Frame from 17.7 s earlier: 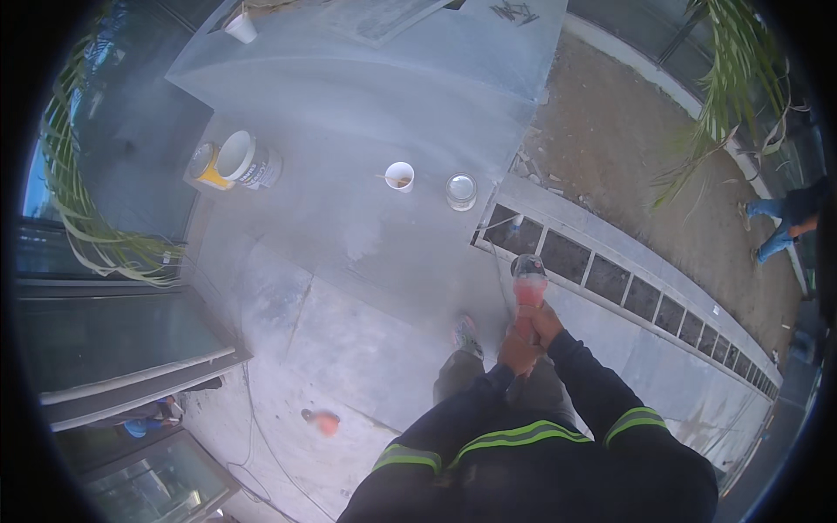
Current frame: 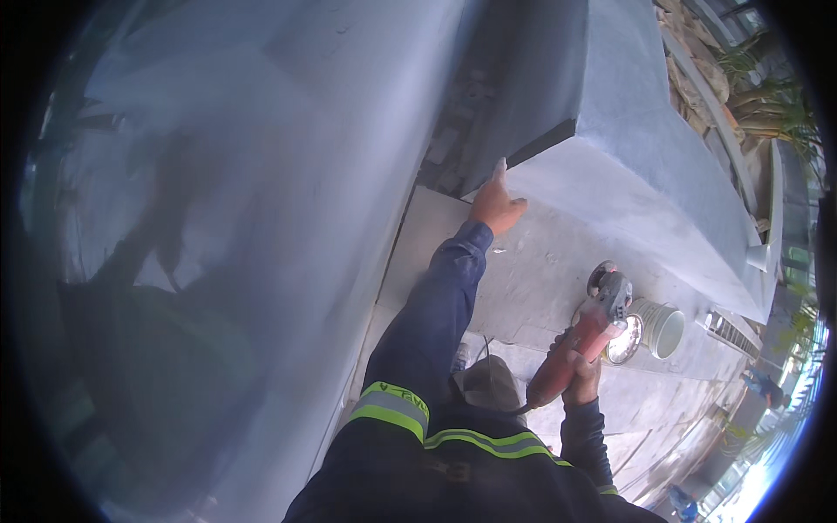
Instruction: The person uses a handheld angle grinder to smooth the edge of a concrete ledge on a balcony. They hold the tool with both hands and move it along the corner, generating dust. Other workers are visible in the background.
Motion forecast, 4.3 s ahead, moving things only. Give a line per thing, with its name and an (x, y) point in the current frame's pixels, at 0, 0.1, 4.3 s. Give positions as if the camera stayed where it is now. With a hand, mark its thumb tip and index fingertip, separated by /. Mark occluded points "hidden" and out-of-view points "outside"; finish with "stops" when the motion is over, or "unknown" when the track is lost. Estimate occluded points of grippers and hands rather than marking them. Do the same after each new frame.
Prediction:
red angle grinder: (587, 333) (589, 335) (548, 301)
left hand: (513, 213)/(490, 172) (529, 195)/(504, 152) (557, 304)/(554, 299)
right hand: (575, 354)/(574, 329) (575, 357)/(576, 333) (572, 304)/(541, 301)

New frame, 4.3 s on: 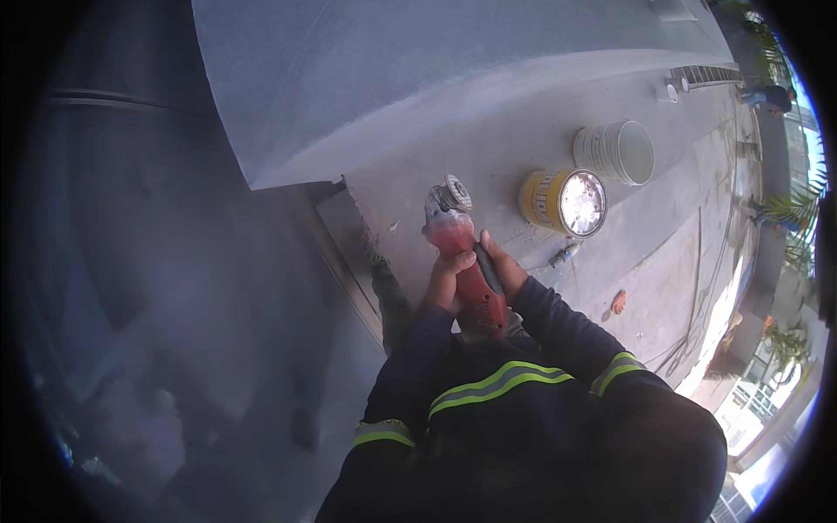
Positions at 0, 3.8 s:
red angle grinder: (460, 252) (320, 240)
left hand: (466, 255)/(468, 239) (324, 252)/(328, 215)
right hand: (486, 234)/(456, 253) (329, 305)/(355, 234)

